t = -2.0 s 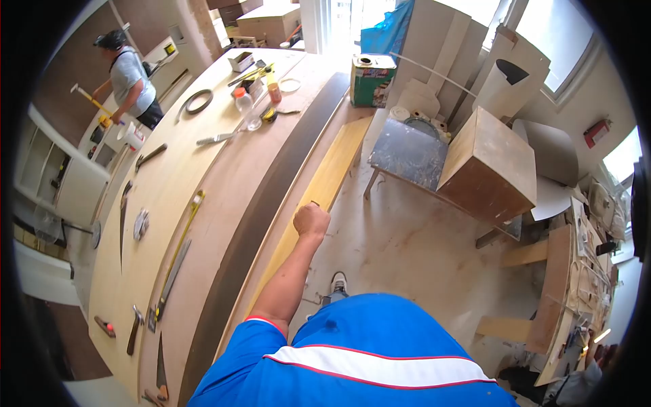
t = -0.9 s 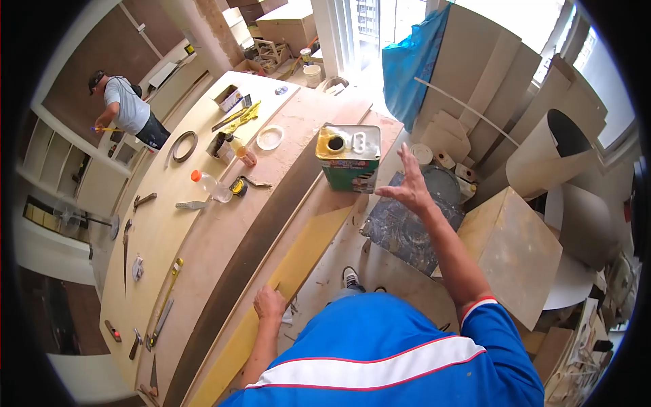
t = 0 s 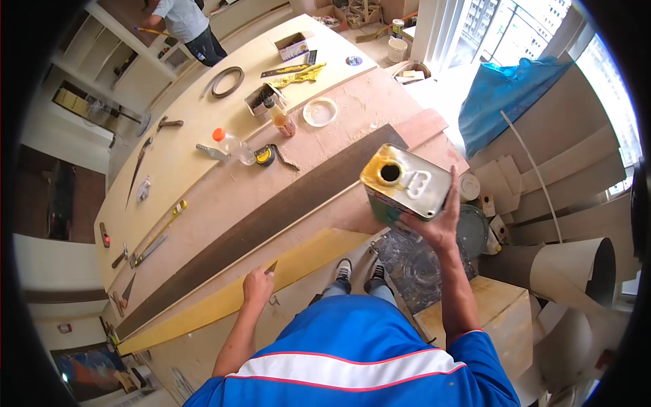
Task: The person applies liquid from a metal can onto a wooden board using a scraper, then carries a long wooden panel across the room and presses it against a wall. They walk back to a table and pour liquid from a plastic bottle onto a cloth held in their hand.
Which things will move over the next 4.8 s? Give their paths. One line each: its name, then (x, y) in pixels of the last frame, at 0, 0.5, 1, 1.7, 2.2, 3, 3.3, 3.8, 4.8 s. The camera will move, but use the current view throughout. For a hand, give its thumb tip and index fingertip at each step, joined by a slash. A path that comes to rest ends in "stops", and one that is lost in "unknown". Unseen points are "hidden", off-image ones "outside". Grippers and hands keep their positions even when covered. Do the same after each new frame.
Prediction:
green metal can: (404, 187) (452, 206) (444, 200) (447, 194) (445, 191) (444, 190) (447, 190) (481, 177) (473, 140)
small flat scraper: (272, 268) (332, 218) (390, 180) (408, 178) (407, 180) (407, 174) (415, 178) (399, 187) (428, 184)
left hand: (272, 275)/(268, 275) (326, 220)/(325, 217) (390, 171)/(385, 171) (411, 169)/(406, 169) (409, 170)/(403, 171) (408, 163)/(404, 165) (417, 167)/(412, 168) (402, 179)/(395, 176) (421, 188)/(421, 188)
right hand: (406, 216)/(455, 167) (450, 225)/(489, 181) (446, 215)/(478, 171) (451, 207)/(473, 163) (450, 202)/(469, 158) (450, 206)/(467, 155) (451, 206)/(469, 156) (480, 184)/(523, 165) (471, 154)/(513, 145)

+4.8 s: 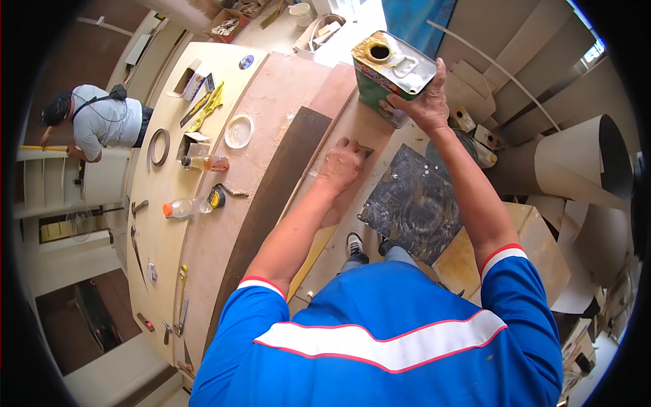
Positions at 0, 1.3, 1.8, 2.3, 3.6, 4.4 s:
green metal can: (392, 75) (387, 73) (385, 52) (405, 64) (385, 74) (385, 74)
small flat scraper: (362, 152) (353, 172) (343, 184) (352, 204) (366, 154) (369, 144)
left hand: (357, 160)/(357, 160) (350, 188)/(359, 180) (344, 204)/(356, 195) (359, 217)/(352, 210) (366, 172)/(373, 164) (370, 155)/(370, 152)
right hand: (391, 96)/(436, 60) (384, 79)/(423, 41) (375, 98)/(410, 51) (394, 79)/(422, 52) (389, 84)/(421, 46) (389, 85)/(421, 47)

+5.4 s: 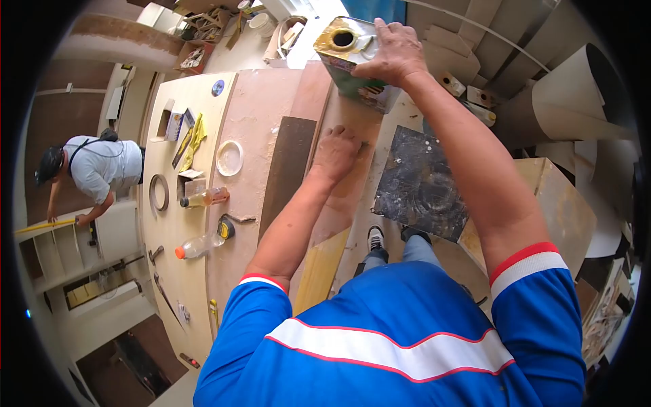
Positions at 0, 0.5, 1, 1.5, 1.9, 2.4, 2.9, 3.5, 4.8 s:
small flat scraper: (358, 144) (343, 130) (344, 140) (347, 121) (355, 129) (365, 140) (374, 151) (372, 135) (363, 130)
left hand: (356, 148)/(354, 147) (361, 141)/(356, 133) (372, 139)/(364, 136) (342, 125)/(343, 120) (346, 144)/(345, 143) (367, 166)/(364, 165) (361, 163)/(363, 160) (369, 146)/(369, 145) (357, 135)/(357, 134)
right hand: (360, 68)/(382, 19) (359, 69)/(380, 20) (360, 68)/(379, 20) (360, 66)/(380, 23) (361, 69)/(387, 22) (362, 70)/(386, 22) (364, 68)/(387, 28) (365, 70)/(384, 33) (361, 69)/(384, 27)

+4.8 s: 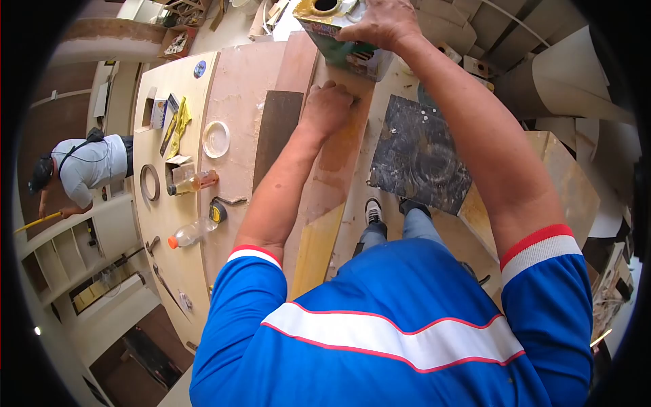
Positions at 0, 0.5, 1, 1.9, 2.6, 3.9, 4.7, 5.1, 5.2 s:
green metal can: (341, 33) (342, 39) (343, 45) (346, 49) (346, 51) (336, 37) stops
small flat scraper: (353, 99) (337, 158) (331, 196) (359, 123) (317, 195) (314, 193) (317, 195) (319, 189) (320, 186)
left hand: (347, 104)/(347, 104) (343, 171)/(343, 167) (336, 213)/(337, 204) (349, 128)/(353, 127) (324, 209)/(324, 195) (340, 189)/(332, 187) (343, 193)/(334, 189) (344, 190)/(334, 185) (342, 186)/(332, 181)

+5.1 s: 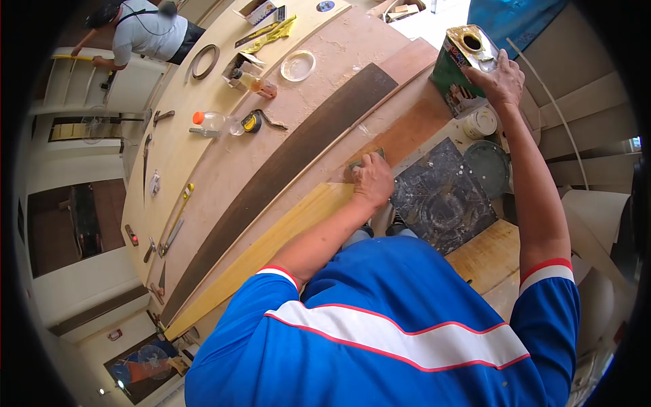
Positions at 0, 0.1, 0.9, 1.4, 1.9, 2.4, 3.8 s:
small flat scraper: (364, 160) (366, 158) (386, 152) (390, 136) (393, 129) (415, 100) (323, 187)
left hand: (382, 174)/(377, 165) (383, 170)/(378, 161) (409, 163)/(401, 155) (420, 143)/(413, 131) (423, 136)/(416, 129) (412, 111)/(409, 110) (332, 198)/(330, 198)

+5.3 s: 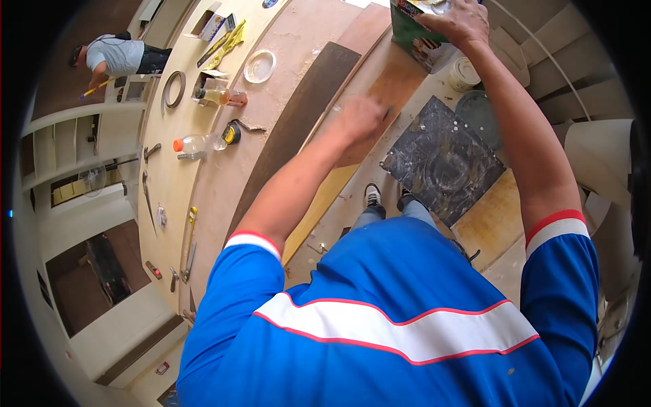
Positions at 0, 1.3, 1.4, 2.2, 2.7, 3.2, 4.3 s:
green metal can: (422, 31) (418, 17) (416, 18) (416, 18) (416, 18) (424, 21) (423, 21)
small flat scraper: hidden hidden hidden (319, 181) (296, 223) hidden (403, 67)
left hand: (376, 118)/(378, 114) (366, 128)/(365, 132) (368, 118)/(369, 120) (310, 182)/(312, 183) (288, 222)/(291, 222) (358, 131)/(355, 132) (397, 78)/(399, 76)

